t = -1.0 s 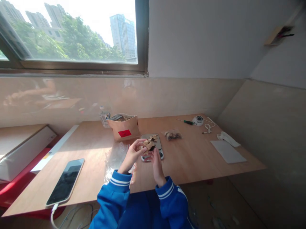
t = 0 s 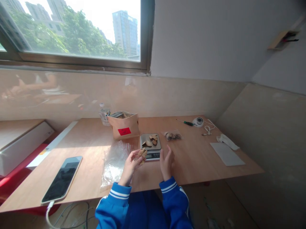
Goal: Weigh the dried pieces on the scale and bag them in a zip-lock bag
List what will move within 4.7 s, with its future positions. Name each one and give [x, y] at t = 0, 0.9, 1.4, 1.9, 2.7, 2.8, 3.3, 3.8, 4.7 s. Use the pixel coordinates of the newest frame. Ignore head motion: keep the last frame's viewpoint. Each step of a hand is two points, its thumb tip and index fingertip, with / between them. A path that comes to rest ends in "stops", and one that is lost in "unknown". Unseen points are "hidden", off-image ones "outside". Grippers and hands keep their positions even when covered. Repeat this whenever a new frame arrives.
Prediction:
dried brown pieces: [142, 153] [154, 166] [155, 165] [154, 162] [147, 139] [147, 141] [150, 141] stops
left hand: [143, 157]/[141, 151] [157, 169]/[156, 161] [156, 168]/[156, 164] [154, 165]/[154, 165] [145, 138]/[146, 136] [143, 138]/[143, 135] [138, 152]/[135, 148] [138, 152]/[133, 146] [139, 152]/[136, 148]
right hand: [162, 150]/[166, 146] [158, 162]/[159, 157] [160, 162]/[161, 157] [158, 165]/[159, 157] [160, 163]/[162, 156] [160, 162]/[162, 156] [162, 162]/[162, 157] [163, 156]/[165, 151] [173, 155]/[171, 155]

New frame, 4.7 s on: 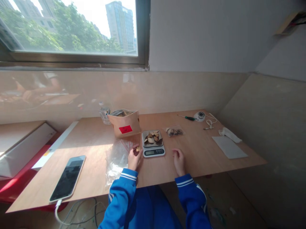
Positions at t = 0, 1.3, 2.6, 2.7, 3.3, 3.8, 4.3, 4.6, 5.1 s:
clear zip-lock bag: hidden hidden hidden hidden hidden [122, 157] [122, 156] [121, 153] [132, 161]
left hand: [142, 149]/[138, 146] [149, 150]/[148, 144] [140, 150]/[143, 148] [143, 150]/[146, 148] [144, 147]/[147, 143] [132, 156]/[125, 158] [126, 156]/[125, 160] [130, 155]/[129, 162] [140, 159]/[141, 165]
right hand: [175, 151]/[173, 151] [174, 152]/[171, 151] [174, 151]/[172, 150] [175, 151]/[172, 150] [175, 151]/[172, 150] [174, 151]/[171, 151] [173, 151]/[170, 151] [144, 159]/[141, 156] [140, 157]/[141, 158]

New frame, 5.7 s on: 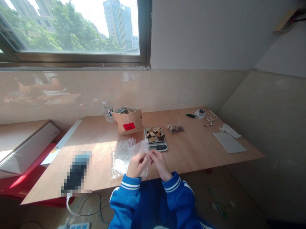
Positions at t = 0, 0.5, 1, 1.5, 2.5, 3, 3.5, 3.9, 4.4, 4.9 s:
dried brown pieces: [155, 135] [155, 135] [155, 135] [153, 134] [154, 135] [156, 134] [154, 133] [153, 133] [149, 136] [149, 134]
clear zip-lock bag: [141, 156] [139, 153] [140, 150] [141, 150] [138, 149] [138, 149] [138, 149] [139, 148] stops
left hand: [145, 156]/[144, 163] [137, 147]/[135, 157] [138, 146]/[140, 150] [139, 147]/[141, 150] [135, 148]/[139, 153] [136, 148]/[140, 153] [136, 148]/[140, 153] [137, 149]/[141, 151] stops
right hand: [150, 151]/[150, 155] [157, 143]/[152, 140] [152, 141]/[149, 140] [159, 134]/[154, 132] [160, 140]/[159, 131] [159, 137]/[164, 126] [151, 141]/[151, 128] [154, 138]/[153, 132] [145, 139]/[145, 132] [146, 138]/[145, 131]

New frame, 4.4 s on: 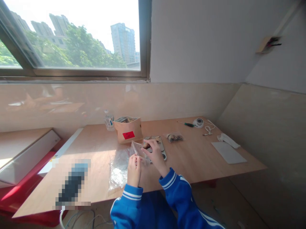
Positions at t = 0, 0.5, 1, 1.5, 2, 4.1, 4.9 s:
dried brown pieces: [148, 145] [149, 143] [151, 140] [141, 141] [141, 146] hidden [150, 160]
clear zip-lock bag: [140, 156] [140, 157] [140, 157] [140, 158] [140, 158] [143, 162] [149, 157]
right hand: [145, 148]/[145, 140] [146, 147]/[145, 140] [150, 142]/[148, 137] [138, 143]/[138, 138] [140, 146]/[141, 137] [141, 155]/[139, 158] [157, 154]/[153, 153]

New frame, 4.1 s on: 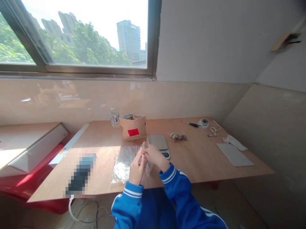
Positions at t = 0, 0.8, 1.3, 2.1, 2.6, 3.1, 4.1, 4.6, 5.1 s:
dried brown pieces: hidden [154, 157] [161, 161] [163, 163] [164, 165] [163, 164] [160, 166] stops
clear zip-lock bag: [147, 159] [153, 154] [160, 157] [162, 159] [165, 162] [163, 162] [160, 163] stops
right hand: [145, 152]/[142, 155] [161, 152]/[157, 150] [168, 153]/[163, 152] [176, 152]/[171, 152] [182, 152]/[177, 149] [178, 154]/[177, 153] [173, 157]/[171, 156] stops

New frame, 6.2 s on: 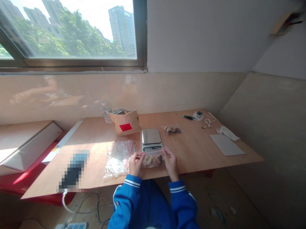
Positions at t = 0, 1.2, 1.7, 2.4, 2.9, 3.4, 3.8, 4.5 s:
left hand: [145, 154]/[144, 155] [145, 155]/[144, 155] [144, 154]/[143, 155] [146, 155]/[146, 153] [147, 154]/[147, 154] [148, 155]/[148, 154] [149, 154]/[150, 154] [151, 155]/[152, 154]
right hand: [163, 150]/[162, 151] [160, 151]/[159, 150] [159, 150]/[158, 150] [159, 152]/[157, 150] [158, 152]/[157, 152] [155, 154]/[154, 152] [155, 154]/[154, 152] [153, 154]/[153, 155]

